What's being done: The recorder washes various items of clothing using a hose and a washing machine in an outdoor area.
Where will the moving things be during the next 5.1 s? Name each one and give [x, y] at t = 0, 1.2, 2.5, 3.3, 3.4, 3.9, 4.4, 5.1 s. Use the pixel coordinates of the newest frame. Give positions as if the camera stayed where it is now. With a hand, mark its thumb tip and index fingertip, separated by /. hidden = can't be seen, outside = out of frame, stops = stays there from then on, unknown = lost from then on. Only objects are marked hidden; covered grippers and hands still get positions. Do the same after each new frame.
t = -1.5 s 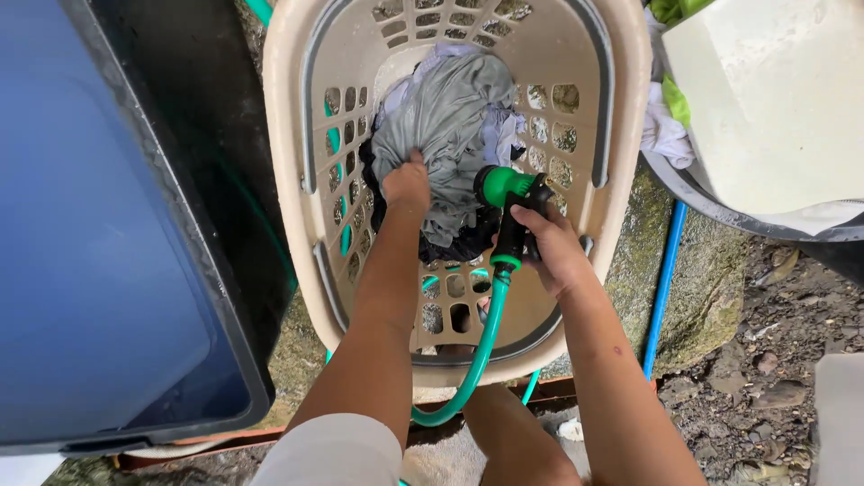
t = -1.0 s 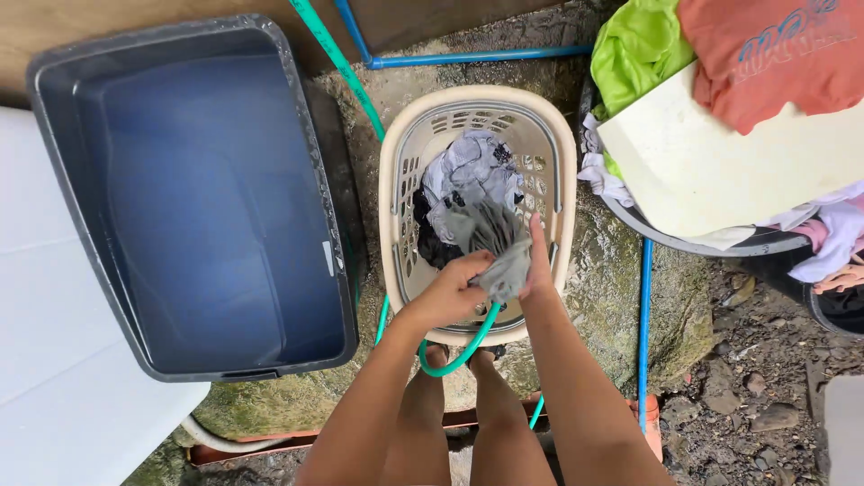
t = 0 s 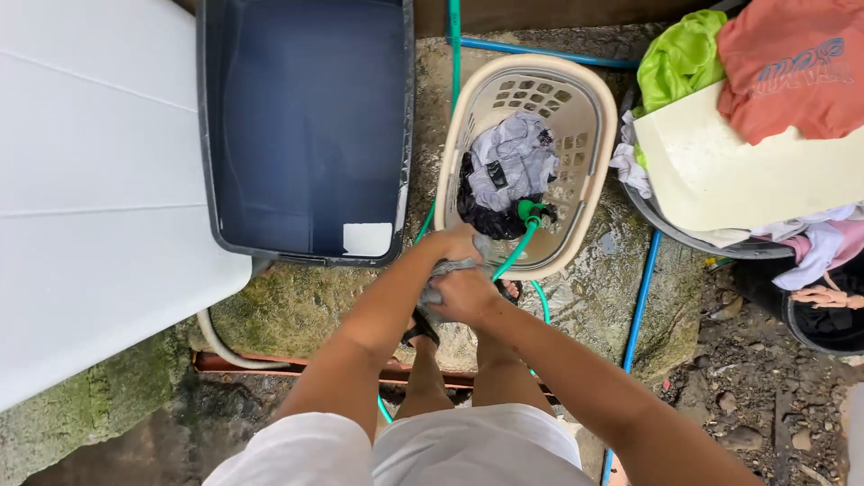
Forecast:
gray garment: [456, 267] outside hidden hidden hidden hidden hidden hidden
green and black spray nozzle with hose: [533, 213] hidden [494, 198] [508, 186] [513, 184] [513, 166] stops
black garment: [471, 200] [471, 200] [471, 200] [465, 170] [476, 160] [466, 192] [479, 147] [481, 154]
left hand: [482, 264]/[474, 249] outside [452, 240]/[449, 234] [469, 177]/[455, 176] [475, 169]/[460, 168] [457, 105]/[393, 69] [475, 172]/[467, 155] [486, 160]/[476, 136]
right hand: [429, 309]/[434, 291] outside [505, 220]/[497, 230] [502, 213]/[523, 203] [500, 212]/[516, 198] [510, 166]/[489, 170] [518, 145]/[526, 140] [501, 148]/[510, 142]

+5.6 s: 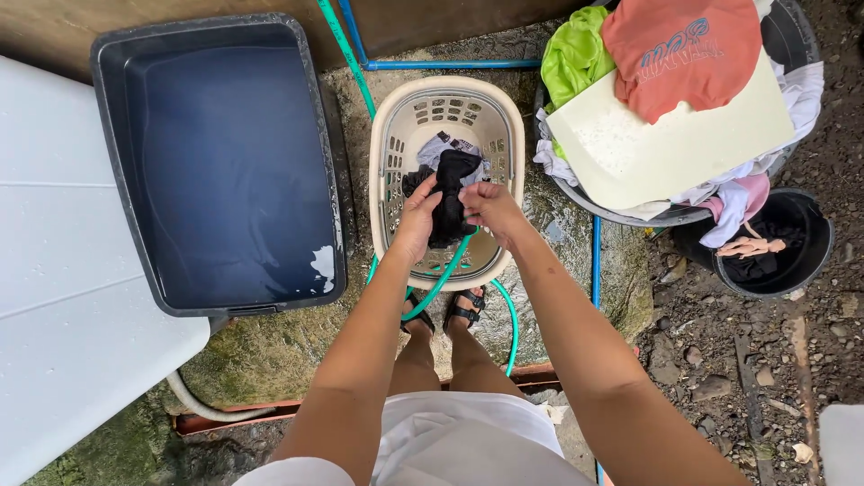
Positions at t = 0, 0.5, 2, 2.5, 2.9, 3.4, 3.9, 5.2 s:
black garment: [450, 193] [453, 197] [475, 162] [455, 153] [466, 158] [442, 148] [469, 176] [411, 182]
left hand: [441, 194]/[443, 173] [433, 181]/[445, 174] [416, 183]/[417, 177] [430, 131]/[468, 130] [425, 140]/[440, 140] [370, 116]/[412, 116] [458, 201]/[447, 199] [397, 181]/[396, 204]
right hand: [461, 191]/[462, 192] [473, 187]/[477, 192] [518, 130]/[496, 110] [492, 176]/[485, 173] [467, 192]/[497, 158] [525, 136]/[523, 148] [465, 145]/[455, 155] [466, 191]/[478, 162]

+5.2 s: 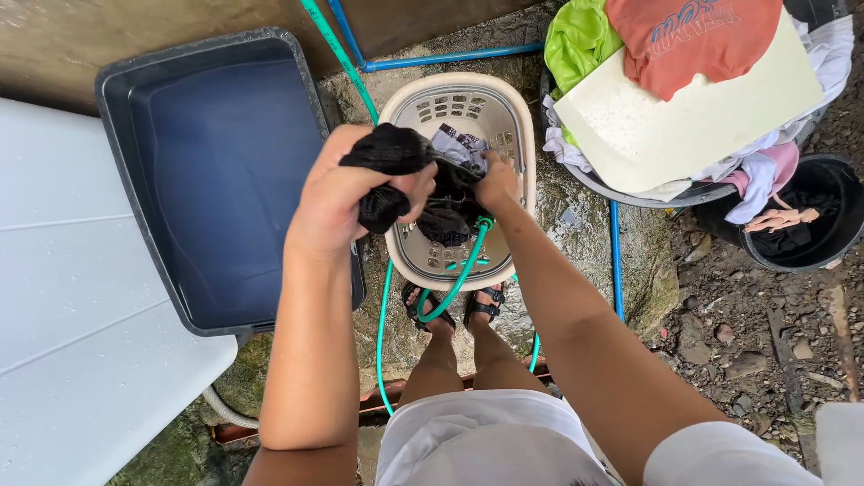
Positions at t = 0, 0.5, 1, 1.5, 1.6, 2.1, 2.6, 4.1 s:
green and black spray nozzle with hose: [485, 220] [485, 220] [485, 220] [504, 181] [501, 165] [472, 154] [507, 170] [588, 218]
black garment: [412, 173] [427, 166] [429, 178] [443, 152] [435, 155] [420, 156] [427, 152] [441, 183]
left hand: [398, 166]/[398, 189] [360, 146]/[360, 149] [444, 186]/[449, 186] [433, 202]/[436, 191] [428, 202]/[432, 191] [449, 173]/[454, 182] [460, 162]/[465, 175] [445, 174]/[435, 177]
right hand: [466, 184]/[478, 154] [526, 159]/[538, 162] [493, 199]/[487, 197] [504, 201]/[495, 210] [496, 201]/[492, 207] [460, 203]/[463, 191] [477, 195]/[501, 150] [524, 204]/[520, 190]

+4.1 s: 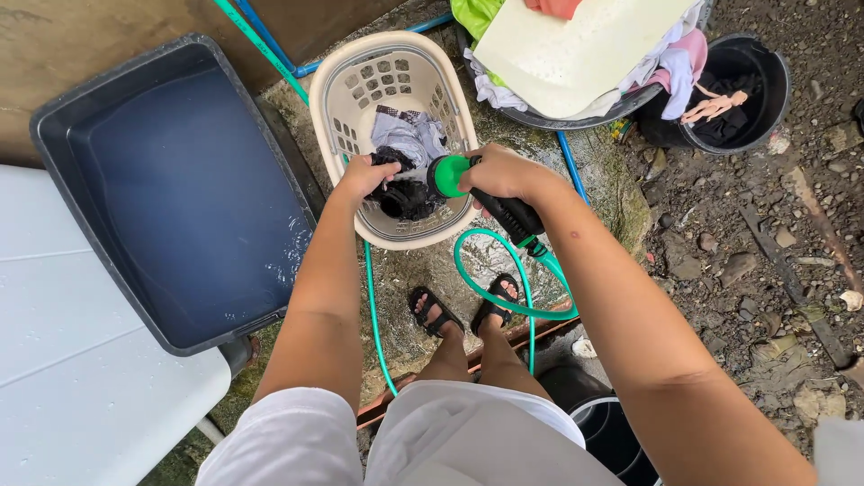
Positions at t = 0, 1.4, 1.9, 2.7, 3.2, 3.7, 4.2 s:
green and black spray nozzle with hose: [483, 192] [478, 199] [485, 194] [452, 194] [456, 173] hidden hidden
black garment: [394, 175] [390, 171] [393, 177] [392, 163] [385, 178] [415, 194] [447, 219]
left hand: [396, 166]/[388, 171] [378, 158]/[379, 158] [380, 164]/[381, 162] [386, 145]/[392, 148] [375, 184]/[362, 179] [402, 248]/[439, 221] [417, 154]/[418, 147]
right hand: [461, 185]/[460, 171] [454, 191]/[458, 191] [462, 181]/[464, 185] [432, 182]/[439, 180] [438, 154]/[445, 160] [430, 152]/[404, 176] [463, 186]/[445, 182]

